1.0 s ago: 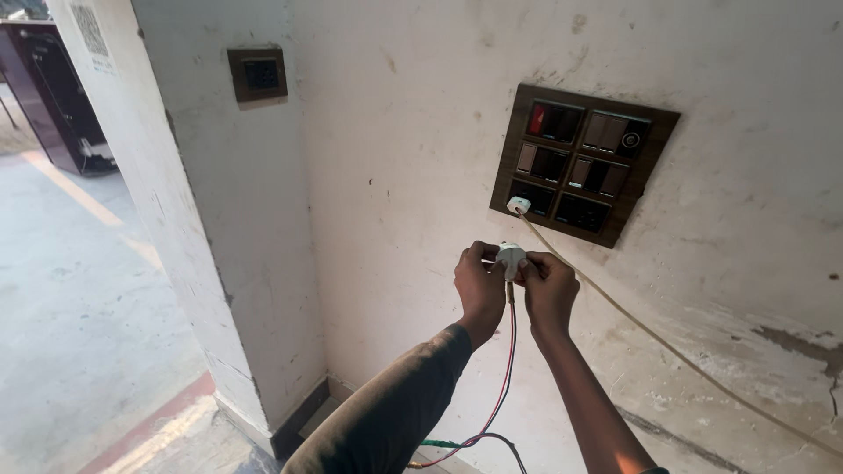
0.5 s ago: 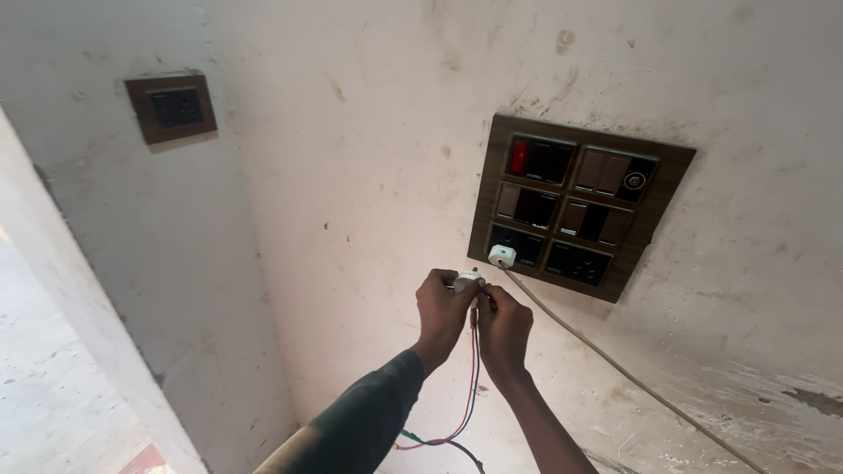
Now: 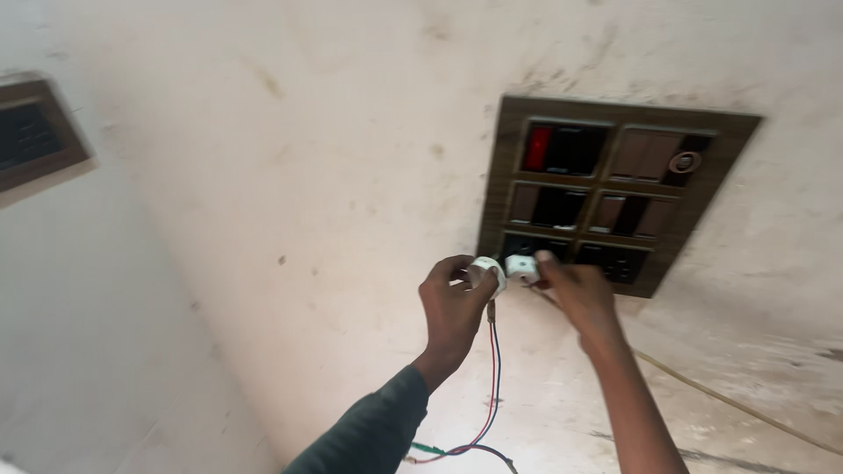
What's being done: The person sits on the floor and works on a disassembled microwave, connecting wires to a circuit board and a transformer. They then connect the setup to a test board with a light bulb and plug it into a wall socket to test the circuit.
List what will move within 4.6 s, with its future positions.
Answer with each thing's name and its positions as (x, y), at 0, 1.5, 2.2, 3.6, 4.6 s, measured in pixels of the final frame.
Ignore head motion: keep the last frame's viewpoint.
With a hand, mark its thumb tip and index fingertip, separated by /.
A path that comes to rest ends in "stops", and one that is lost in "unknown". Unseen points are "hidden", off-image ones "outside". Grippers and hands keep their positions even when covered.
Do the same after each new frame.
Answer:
round white plug with red and blue wires: (487, 275) (480, 259) (480, 243) (513, 255) (516, 248)
white two-pin plug with beige cord: (522, 269) (513, 265) (610, 306) (618, 276) (615, 261)
left hand: (490, 272)/(469, 260) (487, 254)/(466, 241) (482, 233)/(464, 228) (524, 246)/(512, 236) (526, 240)/(512, 230)
right hand: (544, 261)/(549, 291) (513, 251)/(506, 274) (610, 281)/(601, 295) (623, 257)/(618, 278) (618, 244)/(609, 259)

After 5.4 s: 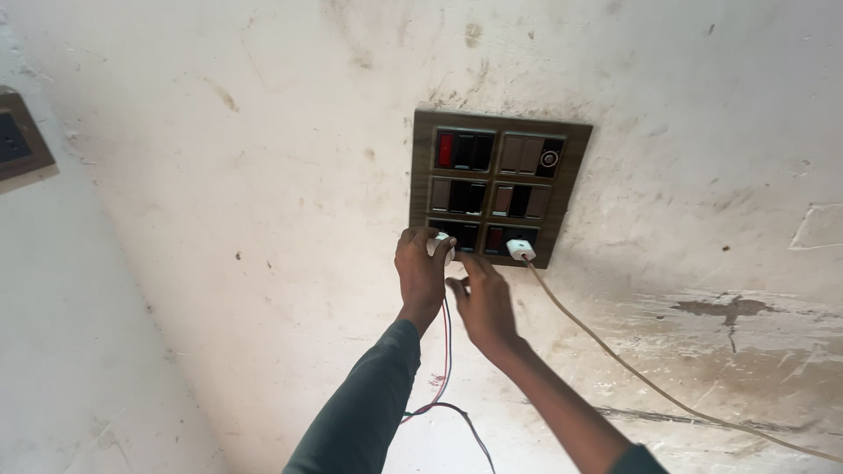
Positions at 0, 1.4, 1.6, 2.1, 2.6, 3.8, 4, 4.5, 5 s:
left hand: (451, 239)/(439, 237) (431, 250)/(432, 241) (436, 244)/(435, 236) (446, 246)/(443, 238) (446, 257)/(443, 248) (434, 378)/(426, 354) (407, 376)/(392, 335) (326, 372)/(325, 343) (347, 464)/(357, 449)
right hand: (456, 279)/(461, 260) (451, 261)/(454, 263) (451, 256)/(458, 261) (463, 251)/(466, 263) (461, 267)/(477, 261) (441, 394)/(449, 376) (417, 373)/(410, 348) (339, 387)/(351, 357) outside/(376, 464)

